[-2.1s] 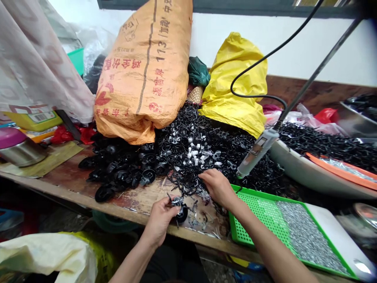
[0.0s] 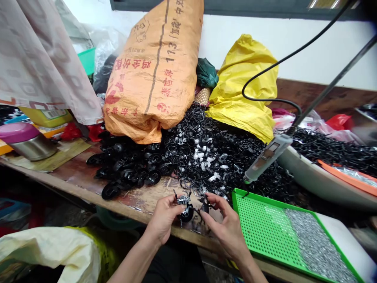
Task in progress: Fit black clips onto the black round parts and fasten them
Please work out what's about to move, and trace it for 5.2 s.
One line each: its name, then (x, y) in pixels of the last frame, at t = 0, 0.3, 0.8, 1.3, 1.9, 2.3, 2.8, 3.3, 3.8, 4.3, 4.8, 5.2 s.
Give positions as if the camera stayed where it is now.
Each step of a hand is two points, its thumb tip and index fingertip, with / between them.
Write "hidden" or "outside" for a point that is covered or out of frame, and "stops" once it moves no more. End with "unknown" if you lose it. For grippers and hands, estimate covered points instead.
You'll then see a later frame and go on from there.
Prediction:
black round plastic part with leg-like clips: (186, 211) (195, 215) (198, 217) (198, 218) (199, 226) (203, 207) (216, 222) (236, 240) (240, 245) (237, 242) (234, 239) (232, 237)
grey electric screwdriver: (267, 158) (267, 158) (267, 158) (267, 158) (267, 158) (267, 158) (271, 157) (329, 196) (336, 193) (329, 185) outside outside
left hand: (190, 206)/(191, 197) (200, 213)/(203, 203) (203, 222)/(205, 207) (203, 224)/(209, 210) (201, 239)/(205, 228) (203, 214)/(214, 204) (220, 225)/(217, 208) (239, 242)/(240, 226) (246, 251)/(246, 233) (242, 244)/(241, 229) (239, 237)/(236, 224) (238, 237)/(236, 224)
right hand: (205, 212)/(208, 199) (197, 226)/(199, 204) (199, 224)/(199, 206) (205, 218)/(208, 203) (208, 229)/(206, 238) (215, 210)/(215, 217) (259, 167)/(269, 150) (294, 197)/(293, 177) (300, 197)/(311, 170) (293, 179)/(307, 170) (327, 194)/(348, 179) (323, 224)/(330, 197)

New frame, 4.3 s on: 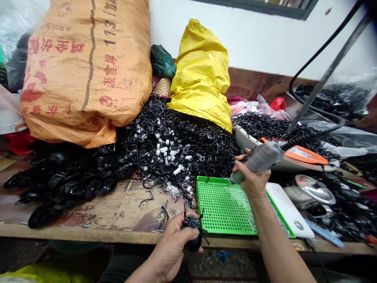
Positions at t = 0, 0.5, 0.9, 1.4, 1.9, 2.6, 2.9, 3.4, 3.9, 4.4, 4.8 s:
black round plastic part with leg-like clips: (193, 233) (190, 231) (188, 230) (188, 236) (191, 239) (192, 240) (191, 239) (189, 238) (189, 240) (190, 241) (187, 236)
grey electric screwdriver: (258, 161) (288, 171) (270, 198) (262, 213) (265, 166) (260, 166) (258, 167) (269, 199) (255, 211) (253, 228) (282, 190)
left hand: (196, 234)/(197, 219) (194, 228)/(194, 215) (193, 228)/(192, 215) (195, 236)/(196, 224) (195, 241)/(196, 226) (197, 243)/(198, 227) (196, 242)/(196, 225) (197, 236)/(196, 223) (198, 240)/(198, 226) (202, 243)/(198, 233) (195, 239)/(196, 225)
right hand: (237, 161)/(247, 150) (256, 170)/(268, 154) (243, 201)/(249, 174) (235, 224)/(240, 201) (241, 166)/(252, 156) (237, 166)/(247, 157) (238, 167)/(248, 158) (252, 202)/(253, 177) (235, 215)/(240, 187) (230, 230)/(237, 208) (243, 189)/(249, 174)

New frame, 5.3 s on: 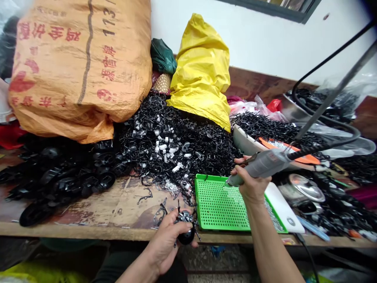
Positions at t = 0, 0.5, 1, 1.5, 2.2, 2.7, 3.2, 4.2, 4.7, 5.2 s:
black round plastic part with leg-like clips: (185, 227) (185, 227) (181, 221) (180, 224) (173, 222) hidden hidden hidden hidden hidden
grey electric screwdriver: (261, 167) (264, 167) (274, 202) (260, 207) (255, 177) (222, 148) (212, 142) stops
black round plastic shell: hidden hidden hidden hidden hidden hidden hidden hidden (117, 199) (126, 210)
left hand: (189, 224)/(189, 213) (188, 224)/(188, 212) (186, 216)/(185, 208) (188, 220)/(187, 210) (181, 223)/(181, 207) unknown
right hand: (237, 166)/(246, 158) (241, 166)/(250, 158) (243, 206)/(244, 182) (225, 213)/(229, 191) (232, 186)/(229, 167) (211, 153)/(219, 146) (177, 211)/(178, 199) (162, 218)/(160, 214) (163, 219)/(161, 214) (152, 204)/(143, 205)

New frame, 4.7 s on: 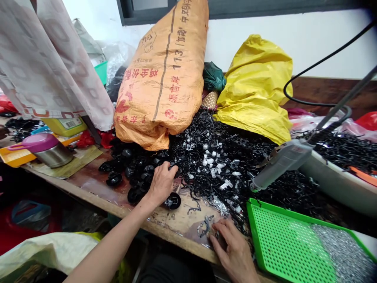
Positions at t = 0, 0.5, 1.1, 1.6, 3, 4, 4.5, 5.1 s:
black round plastic shell: (173, 201) (181, 214) (216, 222) (218, 228) hidden (177, 214) stops
black round plastic shell: hidden (172, 200) (178, 215) (172, 202) (166, 199) stops
small white and black gear mechanism: hidden hidden hidden hidden hidden (217, 233) (213, 249) (208, 243)
left hand: (170, 176)/(178, 170) (186, 223)/(187, 216) (176, 221)/(184, 206) (169, 197)/(172, 188) (186, 211)/(195, 202) (221, 242)/(226, 229) (220, 258)/(219, 242) (214, 250)/(210, 235)
right hand: (215, 235)/(212, 229) (204, 215)/(194, 213) (223, 223)/(219, 208) (224, 226)/(212, 220) (227, 184)/(226, 184) (221, 234)/(214, 221) (220, 242)/(217, 246) (209, 210)/(211, 208)

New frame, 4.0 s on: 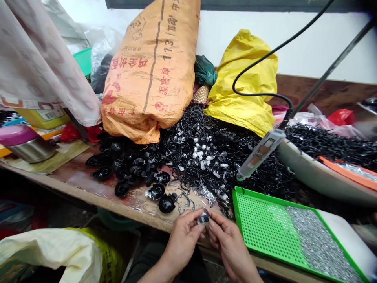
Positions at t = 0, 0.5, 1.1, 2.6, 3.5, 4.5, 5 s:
black round plastic shell: (167, 204) (167, 204) (167, 204) (167, 204) (167, 204) (167, 204) (182, 208)
small white and black gear mechanism: (203, 219) (200, 233) (195, 228) (200, 216) (202, 223) (200, 216) (200, 216)
left hand: (207, 226)/(211, 215) (205, 240)/(205, 227) (200, 233)/(197, 221) (201, 222)/(205, 210) (207, 231)/(211, 227) (182, 214)/(179, 197) (183, 217)/(183, 202)
right hand: (207, 219)/(201, 208) (206, 227)/(203, 230) (198, 199)/(199, 198) (210, 220)/(204, 214) (210, 224)/(208, 218) (201, 222)/(201, 215) (198, 222)/(200, 215)

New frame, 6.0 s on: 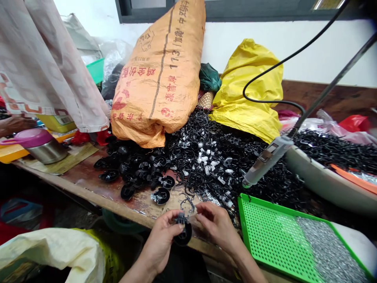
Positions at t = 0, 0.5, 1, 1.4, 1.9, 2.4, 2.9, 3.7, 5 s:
black round plastic shell: (183, 231) (187, 213) (197, 210) (197, 225) (203, 227) (205, 228) (197, 218) (198, 227) (208, 233)
small white and black gear mechanism: (180, 220) (184, 204) (194, 200) (194, 213) (199, 217) (202, 219) (195, 214) (194, 217) (204, 221)
thin black plastic clip: hidden (209, 202) (213, 198) (204, 211) (210, 217) (209, 223) hidden hidden (199, 213)
left hand: (186, 227)/(187, 215) (190, 209)/(190, 201) (199, 205)/(198, 196) (198, 222)/(199, 211) (205, 224)/(205, 214) (206, 228)/(209, 217) (204, 225)/(202, 214) (200, 224)/(200, 213) (209, 230)/(209, 218)
right hand: (199, 216)/(196, 218) (210, 205)/(203, 202) (217, 202)/(216, 199) (208, 216)/(207, 214) (212, 225)/(211, 211) (207, 234)/(203, 221) (200, 232)/(197, 216) (204, 232)/(195, 221) (213, 218)/(214, 222)

